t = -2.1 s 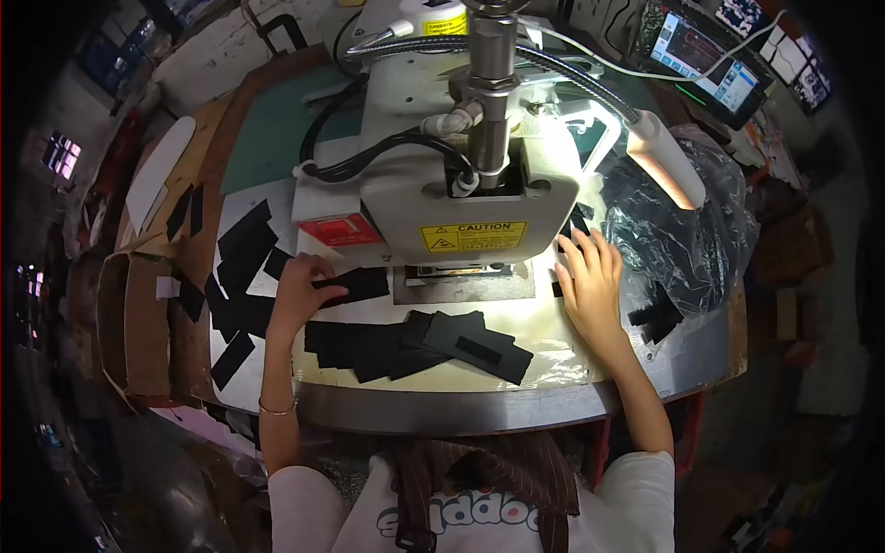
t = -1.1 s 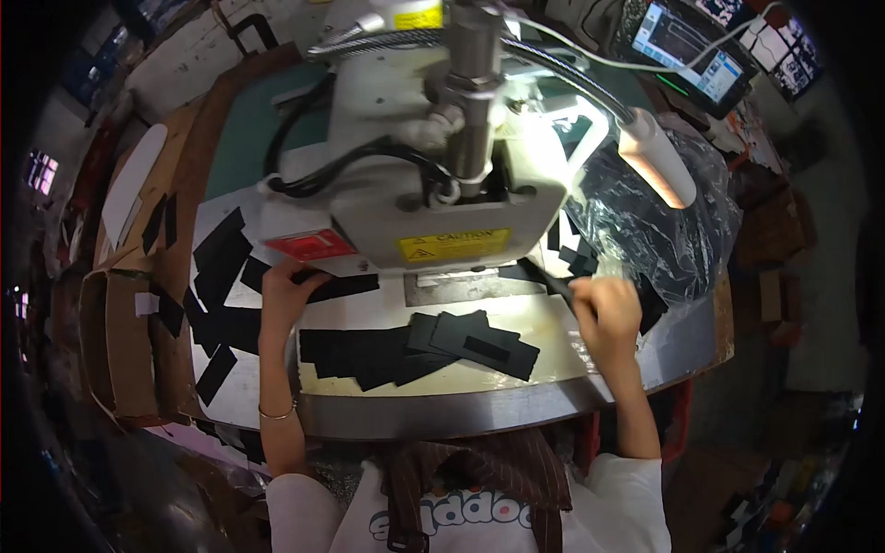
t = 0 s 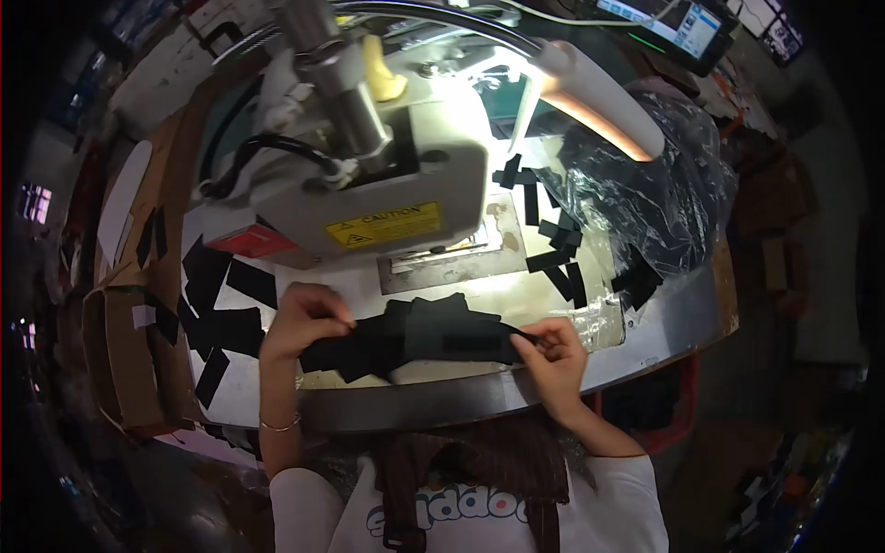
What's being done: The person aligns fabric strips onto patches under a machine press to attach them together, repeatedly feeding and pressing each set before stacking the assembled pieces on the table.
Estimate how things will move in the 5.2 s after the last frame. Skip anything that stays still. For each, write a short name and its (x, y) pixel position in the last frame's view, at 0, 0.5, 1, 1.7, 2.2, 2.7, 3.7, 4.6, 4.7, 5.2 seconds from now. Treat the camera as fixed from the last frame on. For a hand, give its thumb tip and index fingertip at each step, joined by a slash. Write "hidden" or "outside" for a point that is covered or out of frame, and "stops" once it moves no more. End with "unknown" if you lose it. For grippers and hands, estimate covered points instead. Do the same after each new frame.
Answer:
black rectangular fabric patch: (371, 335) (449, 263) (448, 254) (446, 253) hidden hidden hidden hidden hidden hidden
small black fabric strip: (548, 260) hidden hidden hidden (545, 254) (564, 266) (445, 253) stops
left hand: (345, 334)/(345, 321) (362, 293)/(369, 280) (371, 293)/(384, 278) (365, 303)/(392, 275) (357, 297)/(389, 268) (400, 311)/(409, 310) (404, 289)/(419, 275) (407, 291)/(442, 256) (404, 290)/(441, 255) (403, 286)/(431, 256)
right hand: (514, 343)/(527, 328) (498, 250)/(507, 256) (498, 227)/(508, 234) (497, 234)/(500, 226) (554, 252)/(557, 243) (586, 300)/(597, 299) (453, 233)/(459, 231) (469, 266)/(467, 249) (471, 268)/(468, 250) (465, 280)/(456, 262)

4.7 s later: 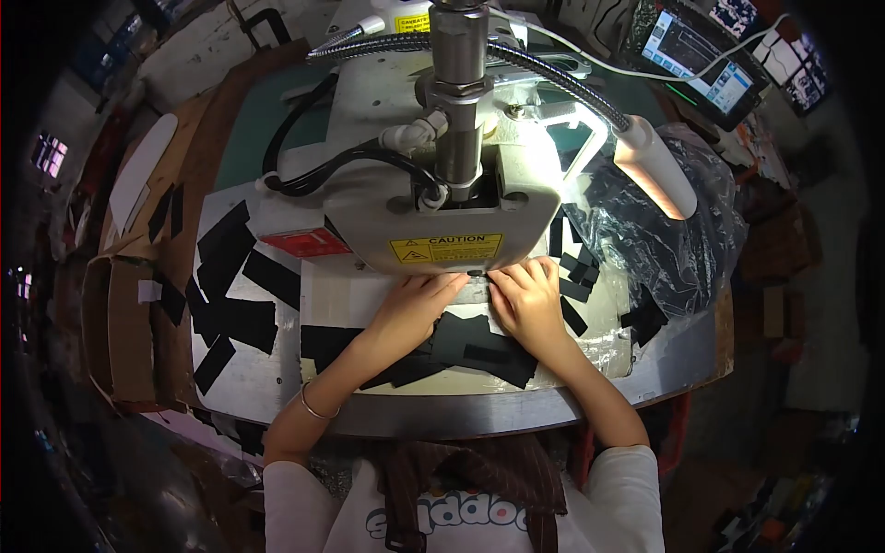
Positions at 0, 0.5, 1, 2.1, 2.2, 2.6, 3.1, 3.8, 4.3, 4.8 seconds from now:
black rectangular fabric patch: hidden hidden hidden hidden hidden hidden hidden (357, 313) (457, 272) (461, 269)
small stack of plain black patches: (242, 322) (242, 322) (242, 322) (217, 291) (210, 282) (304, 281) (312, 273) (304, 279) stops
left hand: (427, 303)/(468, 274) (426, 299)/(457, 273) (411, 297)/(433, 279) (208, 291)/(203, 285) (196, 279)/(193, 288) (301, 251)/(301, 242) (298, 274)/(286, 247) (357, 299)/(355, 292) (379, 297)/(394, 284) (375, 306)/(409, 275)
right hand: (495, 289)/(494, 272) (488, 301)/(482, 282) (465, 362)/(468, 322) (536, 261)/(541, 242) (535, 258)/(541, 240) (544, 255)/(548, 232) (519, 236)/(526, 234) (465, 335)/(463, 319) (518, 255)/(521, 265) (523, 271)/(526, 259)

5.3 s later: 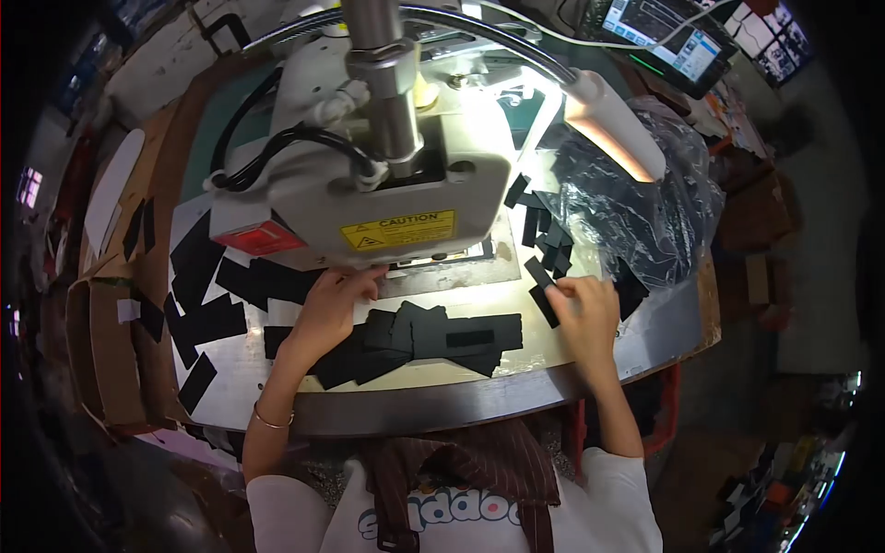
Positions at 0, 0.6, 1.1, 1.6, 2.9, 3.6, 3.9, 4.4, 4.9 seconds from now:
black rectangular fabric patch: hidden hidden hidden hidden hidden hidden (269, 268) (275, 265) (320, 273)
small black fabric strip: (542, 276) (473, 319) (440, 257) (444, 257) hidden hidden hidden hidden hidden
small black fabric strip: (545, 307) (545, 307) (545, 307) hidden (500, 303) (503, 316) (504, 321) hidden hidden
left hand: (348, 301)/(383, 270) (419, 316)/(414, 288) (405, 295)/(415, 278) (405, 295)/(430, 261) (387, 297)/(404, 265) (412, 366)/(394, 346) (273, 274)/(261, 249) (269, 263)/(262, 258) (301, 280)/(290, 270)
right hand: (553, 294)/(562, 289) (495, 320)/(499, 315) (458, 237)/(464, 233) (457, 245)/(467, 235) (482, 322)/(484, 301) (469, 313)/(469, 264) (475, 256)/(475, 223) (519, 274)/(512, 243) (491, 240)/(491, 220)

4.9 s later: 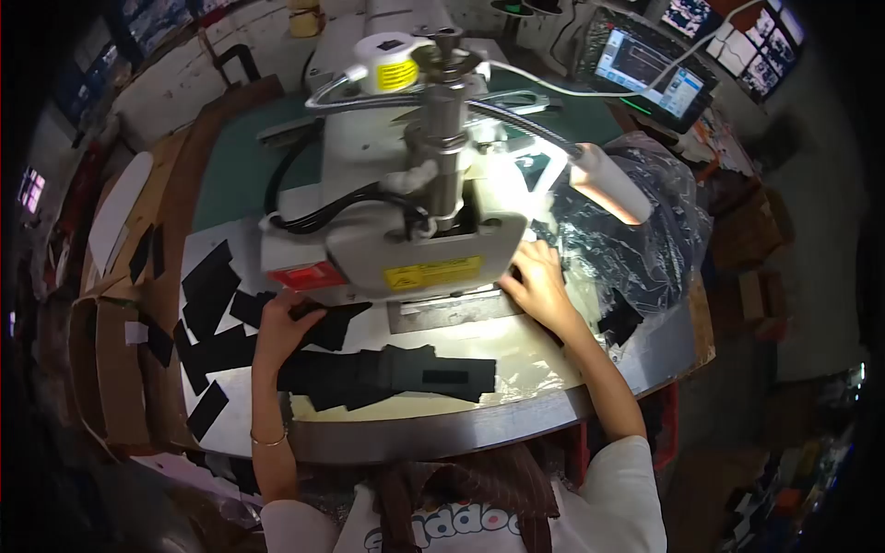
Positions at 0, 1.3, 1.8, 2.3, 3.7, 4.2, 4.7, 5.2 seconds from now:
black rectangular fabric patch: (336, 308) (444, 299) (448, 297) (446, 296) hidden hidden hidden hidden
small black fabric strip: hidden hidden hidden hidden (547, 320) (483, 326) (448, 296) (454, 297)
left hand: (318, 315)/(307, 305) (378, 331)/(389, 322) (379, 337)/(392, 325) (378, 338)/(391, 328) (365, 335)/(397, 312) (407, 345)/(419, 345) (410, 328)/(427, 316) (421, 329)/(451, 298)
right hand: (498, 277)/(497, 260) (492, 279)/(502, 285) (492, 282)/(496, 270) (495, 318)/(495, 291) (536, 308)/(536, 294) (490, 323)/(493, 321) (452, 284)/(457, 276) (464, 322)/(468, 291)

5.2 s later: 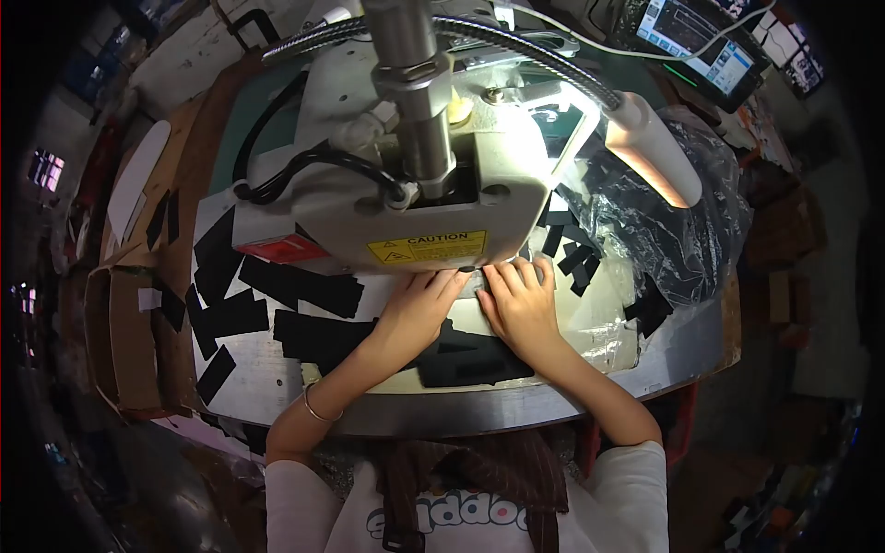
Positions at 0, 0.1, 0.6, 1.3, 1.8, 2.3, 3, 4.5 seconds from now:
stack of black patches with attached strips: (404, 351) (404, 351) (404, 351) (404, 351) (402, 355) (410, 364) (449, 351) (455, 388)
left hand: (435, 301)/(469, 269) (438, 301)/(470, 265) (443, 297)/(471, 263) (417, 329)/(423, 306) (334, 364)/(337, 331) (396, 354)/(403, 335) (453, 373)/(455, 345) (441, 394)/(462, 389)
right hand: (482, 296)/(488, 263) (485, 292)/(489, 261) (482, 293)/(486, 266) (464, 380)/(441, 320) (472, 375)/(459, 330) (446, 383)/(411, 322) (532, 254)/(532, 227) (536, 232)/(545, 236)

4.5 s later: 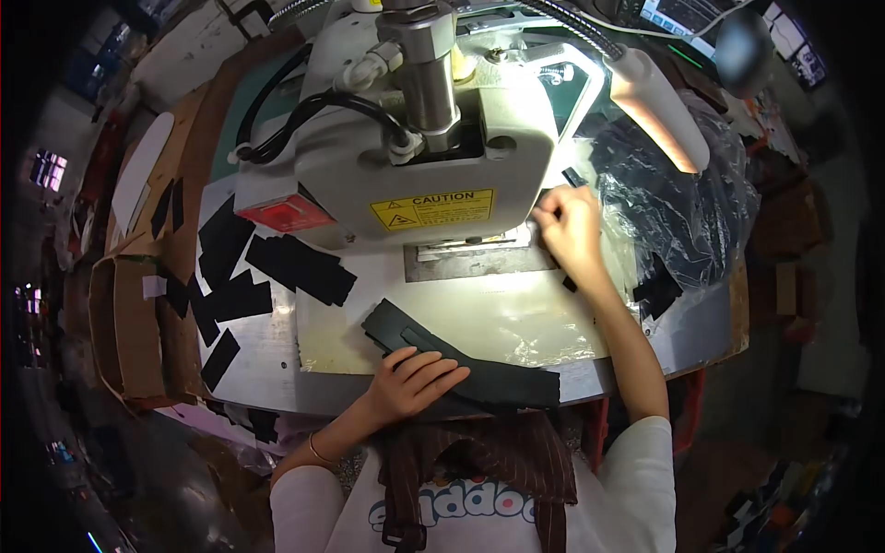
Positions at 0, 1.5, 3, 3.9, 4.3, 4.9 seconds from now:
stack of black patches with attached strips: (456, 369) (520, 331) (514, 327) hidden hidden hidden
left hand: (443, 375)/(463, 370) (478, 363)/(500, 320) (486, 351)/(497, 297) (585, 402)/(595, 360) (492, 393)/(499, 371) (312, 278)/(300, 253)
right hand: (540, 210)/(549, 214) (550, 365)/(549, 316) (543, 291)/(536, 293) (679, 412)/(674, 417) (626, 421)/(623, 425) (714, 407)/(726, 404)

